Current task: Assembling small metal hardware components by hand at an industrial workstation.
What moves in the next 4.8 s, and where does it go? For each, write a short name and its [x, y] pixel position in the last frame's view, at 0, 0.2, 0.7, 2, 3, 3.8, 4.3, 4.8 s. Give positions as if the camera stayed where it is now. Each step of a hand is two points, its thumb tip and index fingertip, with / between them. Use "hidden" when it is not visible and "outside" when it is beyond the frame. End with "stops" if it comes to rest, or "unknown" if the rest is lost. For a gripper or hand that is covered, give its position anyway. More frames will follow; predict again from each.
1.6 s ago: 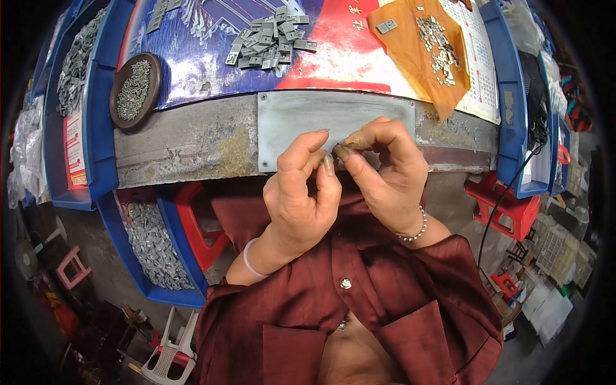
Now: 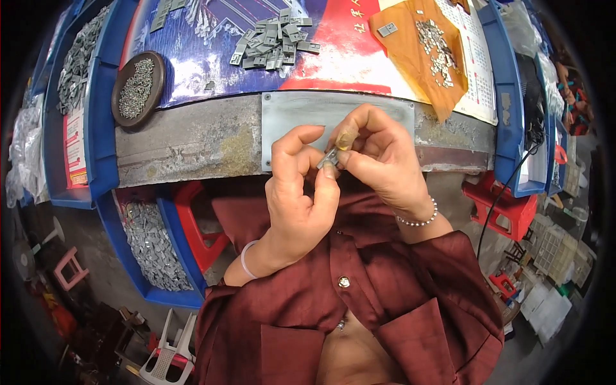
grey rectangular hardware piece: [328, 159] [328, 160] [301, 170] [174, 11] stops
grey rectangular hardware piece: hidden hidden hidden hidden hidden [292, 149] [335, 133] [360, 152]
left hand: [327, 169]/[312, 129] [323, 170]/[306, 126] [301, 168]/[287, 120] [198, 144]/[162, 136] [187, 141]/[169, 127] [274, 128]/[278, 100] [316, 138]/[318, 125] [347, 147]/[344, 135]
right hand: [345, 155]/[342, 136] [348, 149]/[345, 129] [332, 173]/[314, 155] [185, 9]/outside [299, 21]/[282, 5] [315, 163]/[280, 122] [349, 149]/[349, 125] [375, 165]/[376, 149]

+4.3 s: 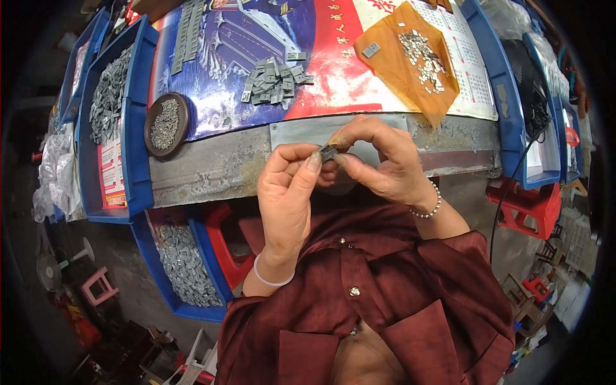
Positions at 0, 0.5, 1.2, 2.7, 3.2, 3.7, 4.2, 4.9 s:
grey rectangular hardware piece: [328, 152] [352, 166] [343, 168] [343, 166] [339, 176] [335, 166] [334, 165] [329, 169]
left hand: [313, 158]/[315, 147] [340, 163]/[338, 153] [337, 165]/[336, 154] [333, 170]/[334, 164] [332, 173]/[333, 169] [324, 171]/[320, 149] [327, 174]/[319, 148] [328, 177]/[316, 148]
right hand: [342, 165]/[338, 144] [368, 176]/[365, 162] [437, 101]/[426, 84] [352, 161]/[362, 147] [345, 161]/[351, 146] [347, 167]/[357, 155] [343, 164]/[348, 151] [335, 166]/[341, 151]

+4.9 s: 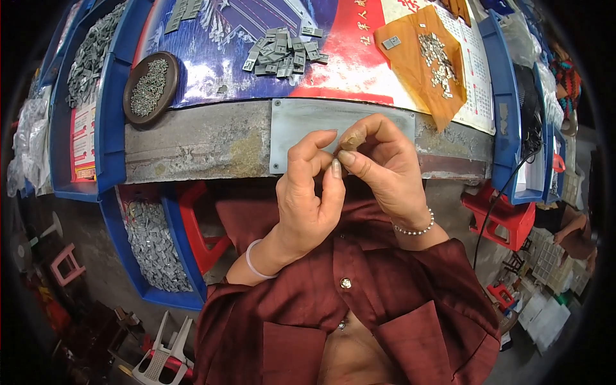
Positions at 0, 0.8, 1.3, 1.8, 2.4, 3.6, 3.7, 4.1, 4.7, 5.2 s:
grey rectangular hardware piece: [336, 157] [338, 156] [338, 152] [336, 154] [333, 154] [237, 49] [212, 27] [189, 25] stops
left hand: [331, 166]/[325, 132] [336, 162]/[325, 130] [336, 163]/[324, 130] [333, 163]/[321, 130] [324, 165]/[307, 124] [222, 144]/[197, 117] [221, 140]/[194, 119] [227, 141]/[198, 125] [229, 138]/[204, 124] [220, 138]/[201, 121]
right hand: [344, 155]/[352, 140] [345, 149]/[350, 135] [346, 146]/[350, 132] [345, 155]/[348, 137] [345, 161]/[349, 135] [264, 53]/[251, 35] [228, 25]/[223, 13] [198, 26]/[197, 16] [195, 15]/[194, 5] [326, 22]/[325, 10]

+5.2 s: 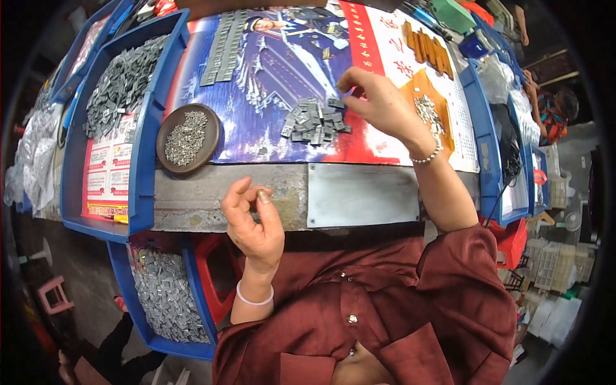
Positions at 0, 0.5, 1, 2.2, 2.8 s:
grey rectangular hardware piece: [336, 103] [342, 150] [347, 225] [368, 211] [368, 214]
left hand: [261, 196]/[247, 179] [252, 196]/[241, 178] [331, 222]/[328, 202] [362, 208]/[355, 193] [365, 211]/[356, 192]
right hand: [347, 95]/[346, 84] [334, 111]/[326, 96] [359, 235]/[367, 218] [442, 152]/[444, 153] [444, 152]/[445, 145]

